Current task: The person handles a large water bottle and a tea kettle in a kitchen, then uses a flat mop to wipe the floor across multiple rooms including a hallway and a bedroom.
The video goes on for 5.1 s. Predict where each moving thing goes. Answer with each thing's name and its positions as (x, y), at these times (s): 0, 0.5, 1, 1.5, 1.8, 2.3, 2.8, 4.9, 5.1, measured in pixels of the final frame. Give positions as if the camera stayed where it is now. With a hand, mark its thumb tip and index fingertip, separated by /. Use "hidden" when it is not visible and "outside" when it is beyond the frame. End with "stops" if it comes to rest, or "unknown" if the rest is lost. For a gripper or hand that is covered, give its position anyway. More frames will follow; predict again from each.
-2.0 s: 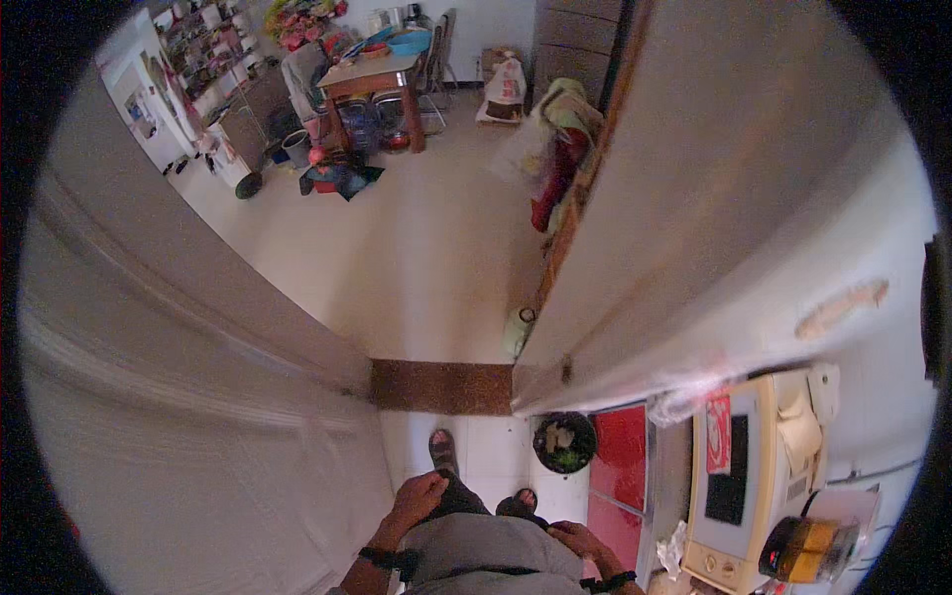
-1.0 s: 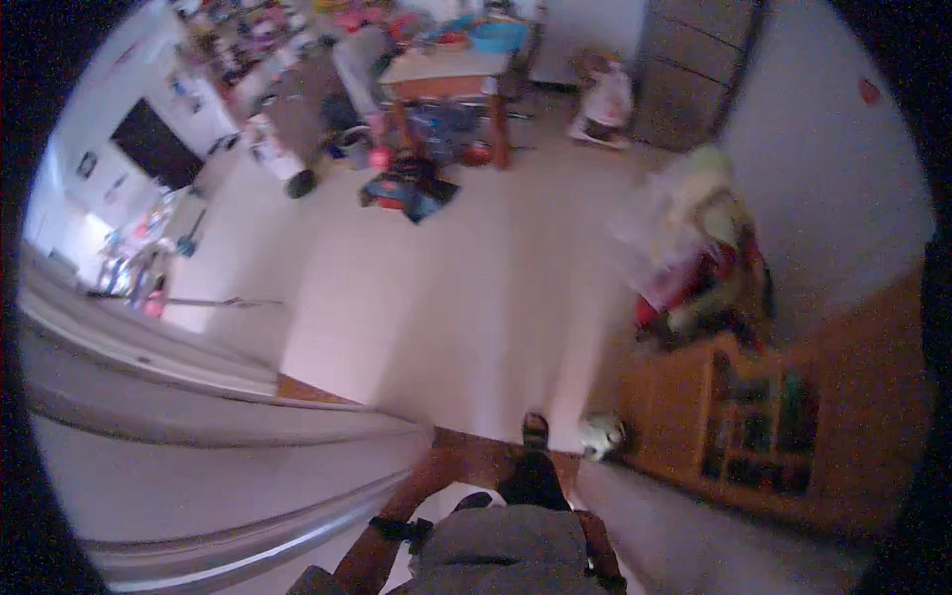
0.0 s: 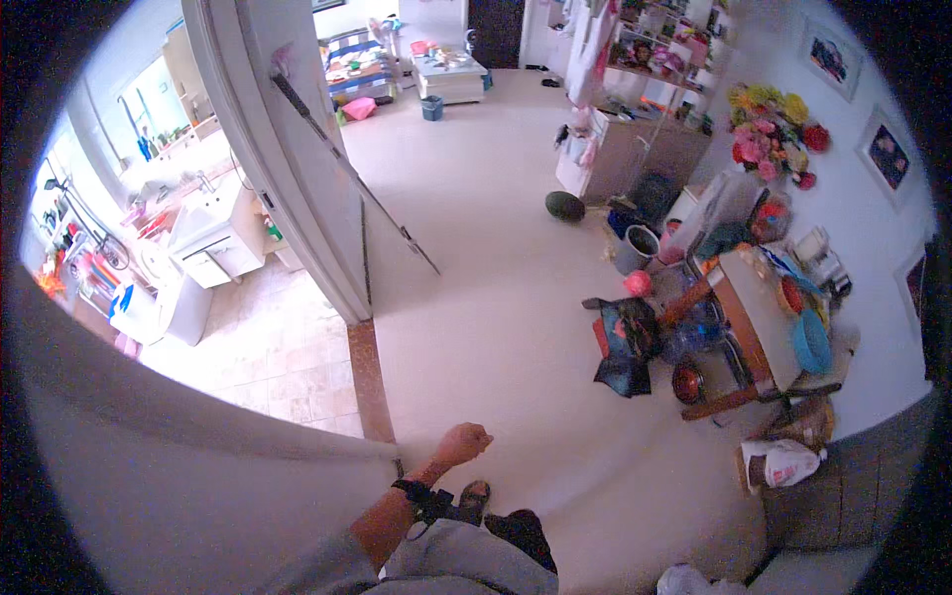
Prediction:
flat mop with silver pole and gray grip: (361, 183) (361, 183) (361, 183) (332, 184) (389, 144) (439, 126) (449, 129) (433, 117) (434, 113)
left hand: (486, 437)/(475, 442) (405, 327)/(398, 334) (328, 207)/(317, 213) (290, 160)/(292, 165) (365, 114)/(361, 124) (401, 70)/(404, 79) (429, 89)/(421, 94) (423, 89)/(422, 90) (420, 89)/(422, 87)
right hand: (580, 562)/(577, 562) (629, 503)/(623, 503) (622, 338)/(619, 340) (601, 322)/(602, 329) (558, 243)/(560, 244) (436, 147)/(430, 158) (449, 139)/(444, 143) (426, 131)/(430, 136) (429, 126)/(433, 130)

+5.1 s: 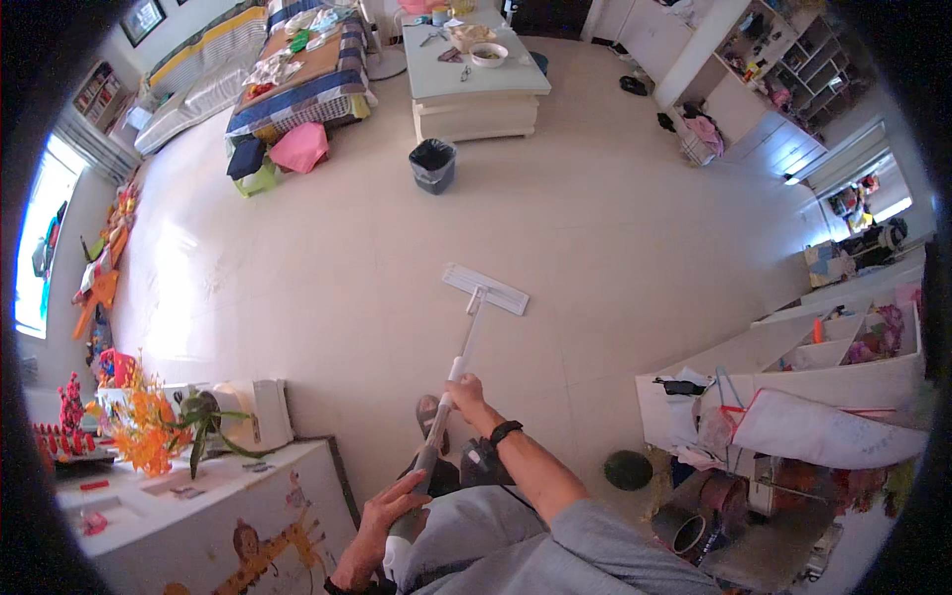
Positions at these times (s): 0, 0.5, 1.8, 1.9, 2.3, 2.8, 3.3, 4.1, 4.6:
flat mop with silver pole and gray grip: (455, 369) (453, 330) (497, 216) (489, 214) (505, 195) (610, 181) (662, 160) (732, 168) (768, 179)
left hand: (422, 512)/(425, 496) (379, 417)/(386, 408) (437, 262)/(442, 250) (410, 240)/(421, 228) (403, 159)/(410, 159) (541, 143)/(545, 143) (622, 130)/(626, 132) (713, 159)/(716, 157) (758, 174)/(761, 174)
right hand: (443, 378)/(452, 375) (430, 328)/(429, 338) (471, 259)/(475, 264) (465, 261)/(469, 265) (465, 226)/(464, 235) (558, 193)/(557, 200) (616, 166)/(612, 169) (692, 169)/(689, 173) (738, 177)/(735, 180)

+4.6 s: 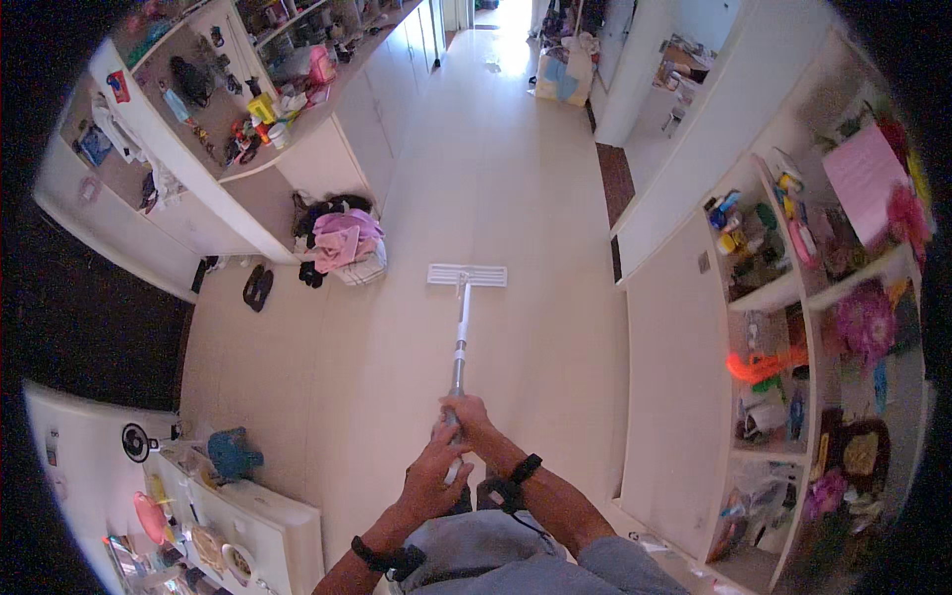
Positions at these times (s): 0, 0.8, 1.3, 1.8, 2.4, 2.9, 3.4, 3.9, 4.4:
flat mop with silver pole and gray grip: (463, 332) (476, 151) (488, 92) (489, 52) (491, 28) (495, 13) outside outside outside
left hand: (469, 462)/(469, 442) (465, 209)/(470, 195) (482, 113)/(485, 107) (488, 62)/(491, 58) (486, 30)/(489, 30) (492, 14)/(494, 14) outside outside outside
right hand: (442, 394)/(445, 400) (455, 199)/(457, 205) (467, 130)/(470, 133) (478, 79)/(479, 82) (476, 47)/(478, 51) (486, 30)/(487, 32) (486, 12)/(486, 14) (490, 0)/(491, 2) outside

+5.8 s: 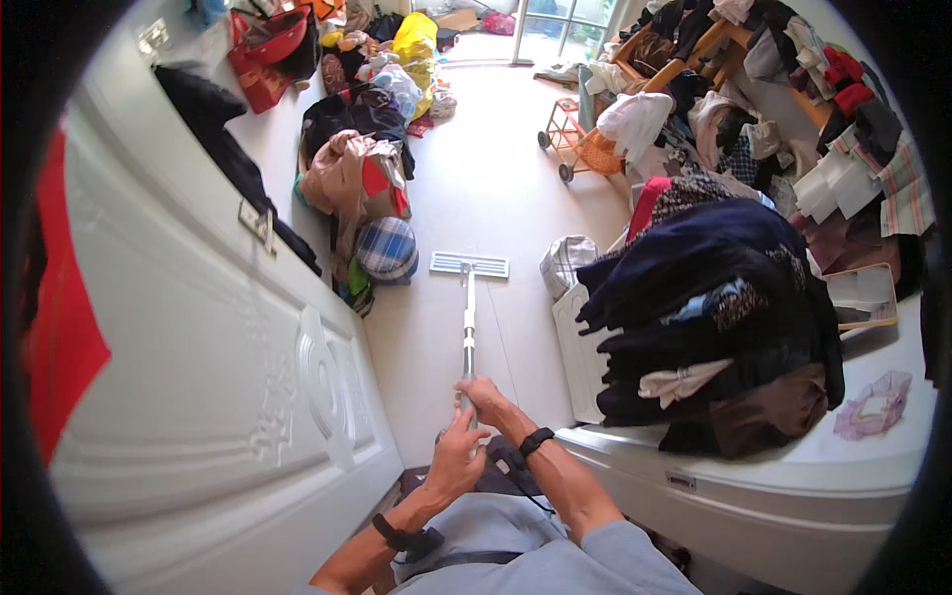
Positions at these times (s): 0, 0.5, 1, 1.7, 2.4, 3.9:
flat mop with silver pole and gray grip: (470, 318) (462, 198) (468, 122) (492, 68) (517, 39) (504, 16)
left hand: (482, 444)/(487, 431) (459, 288)/(466, 280) (451, 164)/(457, 159) (473, 81)/(477, 79) (488, 34)/(491, 36) (498, 14)/(505, 16)
right hand: (456, 381)/(459, 383) (440, 259)/(444, 261) (441, 167)/(443, 169) (466, 95)/(469, 98) (490, 52)/(492, 56) (492, 26)/(494, 30)

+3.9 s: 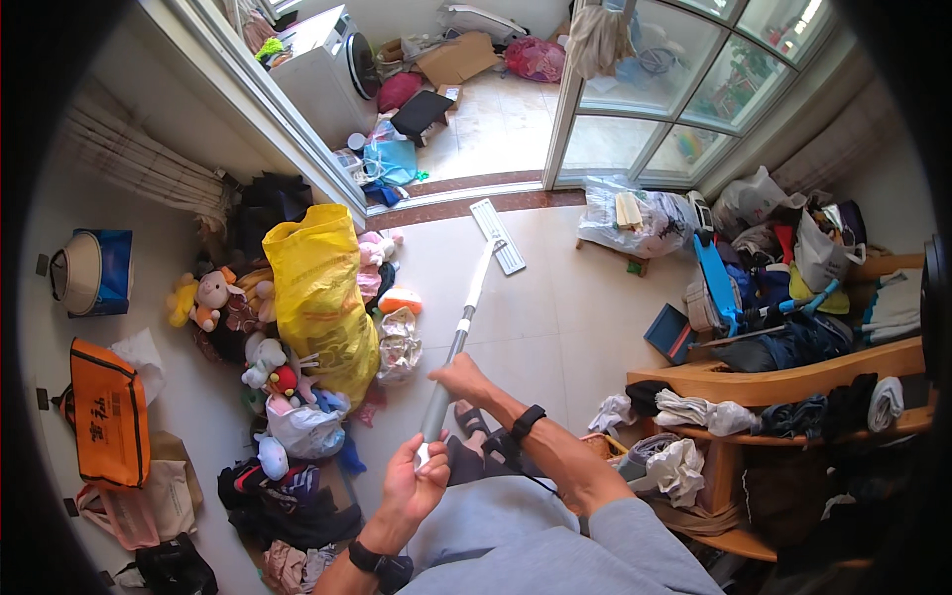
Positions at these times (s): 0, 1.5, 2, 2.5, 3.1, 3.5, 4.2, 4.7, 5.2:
flat mop with silver pole and gray grip: (472, 300) (464, 185) (455, 147) (461, 119) (466, 126) (478, 129) (544, 224) (560, 307) (513, 375)
left hand: (415, 436)/(442, 431) (468, 213)/(452, 193) (435, 145)/(425, 137) (433, 103)/(425, 101) (437, 97)/(432, 97) (487, 73)/(481, 74) (664, 176)/(663, 171) (700, 194)/(699, 186) (632, 219)/(625, 229)
right hand: (429, 370)/(437, 376) (445, 246)/(459, 254) (445, 216)/(432, 221) (432, 171)/(442, 192) (433, 198)/(442, 210) (475, 222)/(463, 218) (585, 254)/(571, 265) (574, 318)/(579, 311) (543, 368)/(543, 364)

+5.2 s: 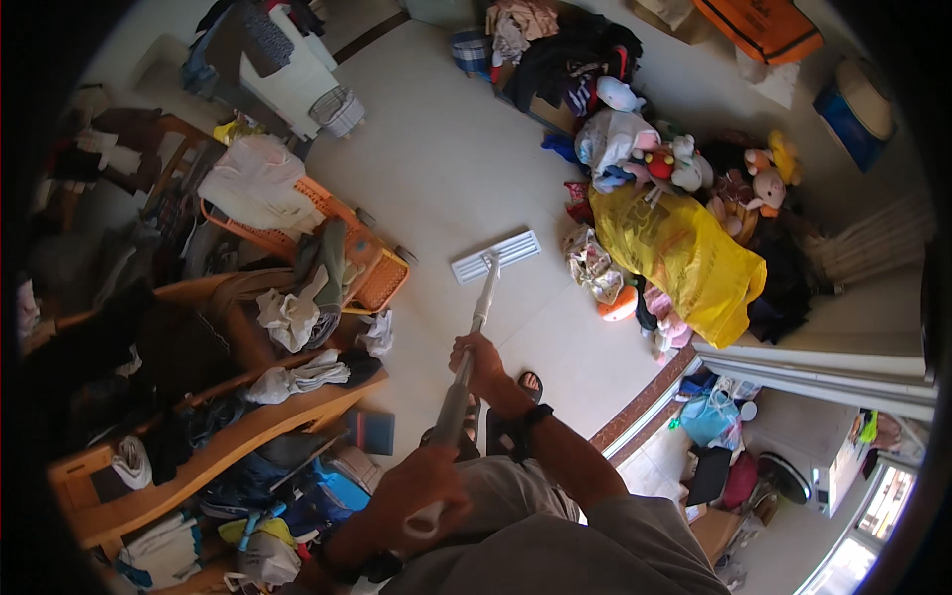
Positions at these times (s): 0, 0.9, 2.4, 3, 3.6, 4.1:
flat mop with silver pole and gray grip: (482, 309) (420, 261) (381, 55) (369, 20) outside outside
left hand: (461, 512)/(462, 500) (409, 433)/(399, 421) (299, 58)/(300, 60) (332, 11)/(326, 12) outside outside
right hand: (461, 334)/(463, 337) (419, 302)/(421, 307) (373, 106)/(375, 112) (375, 64)/(379, 66) (384, 26)/(386, 29) (365, 6)/(366, 9)

